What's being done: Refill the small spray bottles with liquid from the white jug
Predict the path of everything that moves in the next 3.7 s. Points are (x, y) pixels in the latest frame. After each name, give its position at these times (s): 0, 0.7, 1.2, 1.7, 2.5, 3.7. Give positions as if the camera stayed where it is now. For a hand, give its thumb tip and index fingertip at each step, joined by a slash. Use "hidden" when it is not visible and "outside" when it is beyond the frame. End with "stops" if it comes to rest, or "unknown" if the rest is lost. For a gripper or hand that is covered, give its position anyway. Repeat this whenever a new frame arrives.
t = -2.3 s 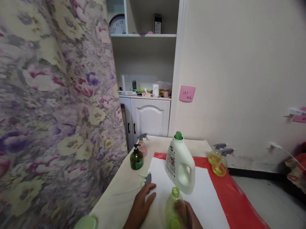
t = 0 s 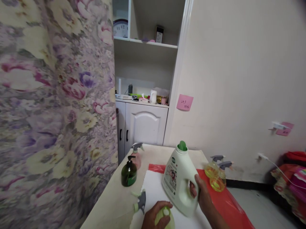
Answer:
white jug with green spout: (181, 181) hidden hidden (208, 221) (208, 218) (215, 217)

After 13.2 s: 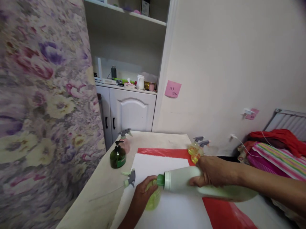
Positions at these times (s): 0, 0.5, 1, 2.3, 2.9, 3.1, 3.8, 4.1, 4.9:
white jug with green spout: (203, 183) (190, 169) (180, 160) (157, 154) stops
translucent yellow-green spray bottle: (152, 196) (152, 196) (152, 195) (150, 196) (162, 194) (173, 200) (177, 204) (177, 203) (186, 214)
grey and green spray trigger head with tube: (131, 178) (131, 178) (131, 178) (131, 178) (130, 179) (131, 178) (181, 170) (217, 165) (221, 193)
left hand: (157, 184)/(158, 180) (157, 184)/(158, 179) (155, 187)/(158, 178) (136, 176)/(141, 174) (123, 185)/(129, 181) (124, 185)/(130, 179) (163, 177)/(153, 164) (187, 173)/(175, 161) (197, 197)/(188, 188)

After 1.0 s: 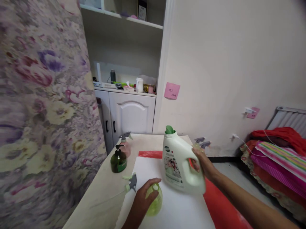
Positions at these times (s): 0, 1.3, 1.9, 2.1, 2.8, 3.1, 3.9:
white jug with green spout: (182, 163) (158, 157) stops
translucent yellow-green spray bottle: (153, 200) (152, 200) (164, 198) (175, 204) (179, 208) (180, 207) (189, 218)
grey and green spray trigger head with tube: (132, 183) (132, 183) (131, 183) (132, 182) (180, 176) (218, 170) (223, 198)
left hand: (157, 191)/(160, 182) (137, 180)/(142, 177) (125, 190)/(131, 185) (125, 190)/(131, 183) (163, 182)/(153, 168) (188, 177)/(175, 165) (199, 202)/(190, 192)
right hand: (195, 148)/(198, 166) (162, 216)/(164, 185) (163, 215)/(166, 184) (178, 222)/(177, 188) (183, 228)/(179, 191) (182, 227)/(178, 191) outside/(184, 198)

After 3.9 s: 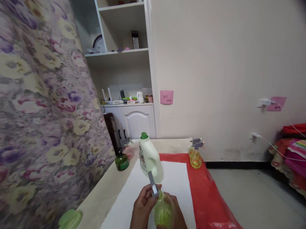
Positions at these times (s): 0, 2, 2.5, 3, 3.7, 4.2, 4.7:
translucent yellow-green spray bottle: (163, 212) hidden (170, 214) (170, 213) (165, 210) stops
grey and green spray trigger head with tube: (153, 186) (156, 181) (157, 181) (158, 182) (146, 181) (151, 180) (153, 185)
left hand: (157, 194)/(157, 187) (155, 190)/(160, 183) (157, 190)/(161, 184) (158, 188)/(161, 182) (152, 186)/(151, 180) (154, 188)/(152, 179) (159, 191)/(159, 185)

